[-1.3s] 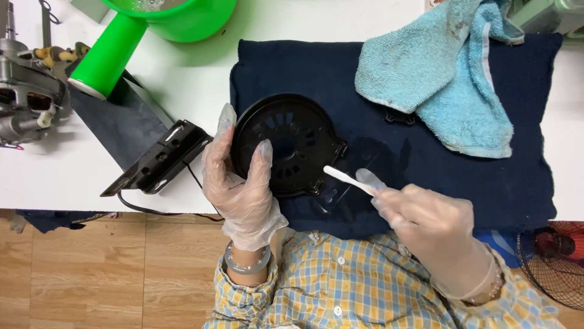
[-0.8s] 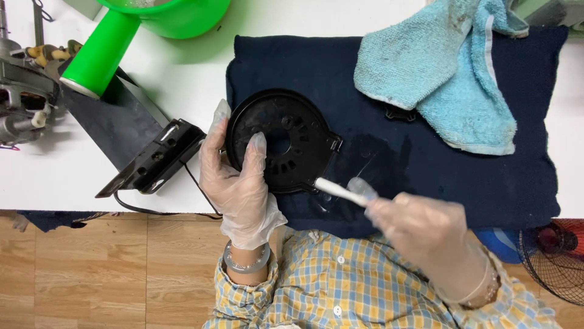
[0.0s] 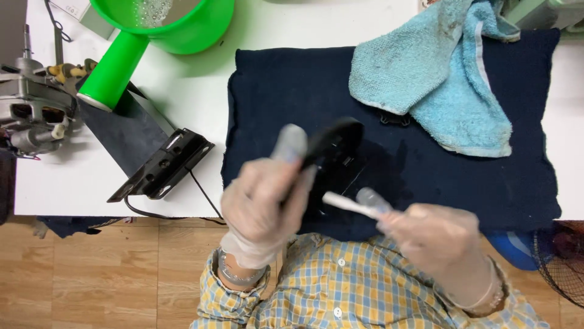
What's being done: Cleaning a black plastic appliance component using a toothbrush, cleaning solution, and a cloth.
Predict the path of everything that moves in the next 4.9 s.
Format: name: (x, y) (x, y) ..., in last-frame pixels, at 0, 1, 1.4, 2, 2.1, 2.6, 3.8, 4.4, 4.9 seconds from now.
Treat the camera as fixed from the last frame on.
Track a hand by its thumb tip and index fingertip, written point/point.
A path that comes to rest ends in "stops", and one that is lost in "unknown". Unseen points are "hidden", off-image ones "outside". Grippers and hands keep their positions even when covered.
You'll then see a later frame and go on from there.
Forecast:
round black plastic vented cover: (327, 155) (286, 154) (279, 152) (276, 147) (276, 147) (276, 148) (264, 156) (264, 153) (260, 145)
white toothbrush: (365, 210) (360, 193) (349, 198) (359, 182) (351, 195) (346, 205) hidden (381, 165) (381, 165)
translucent plastic jug with red cap: hidden hidden hidden hidden hidden hidden outside (325, 23) (414, 167)
left hand: (304, 167)/(291, 149) (261, 160)/(231, 151) (256, 156)/(225, 145) (259, 141)/(224, 124) (262, 140)/(225, 123) (253, 144)/(224, 124) (238, 156)/(216, 128) (237, 148)/(220, 127) (234, 153)/(221, 127)
right hand: (371, 211)/(377, 212) (359, 194)/(370, 207) (357, 195)/(364, 205) (376, 197)/(374, 204) (375, 199)/(375, 205) (356, 197)/(378, 212) outside unknown

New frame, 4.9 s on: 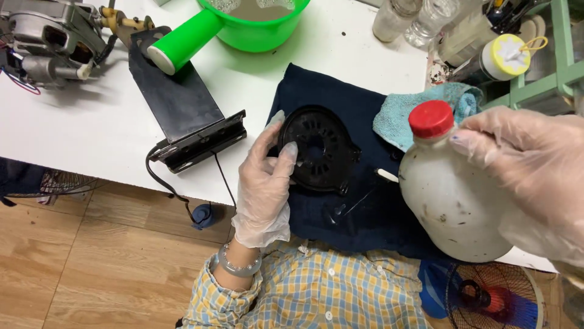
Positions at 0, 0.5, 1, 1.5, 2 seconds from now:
translucent plastic jug with red cap: (454, 192) (434, 188) (427, 193) (424, 200) (413, 202)
right hand: (458, 140)/(451, 135) (402, 141)/(412, 156) (393, 158)/(416, 179) (395, 169)/(416, 195) (404, 176)/(410, 192)

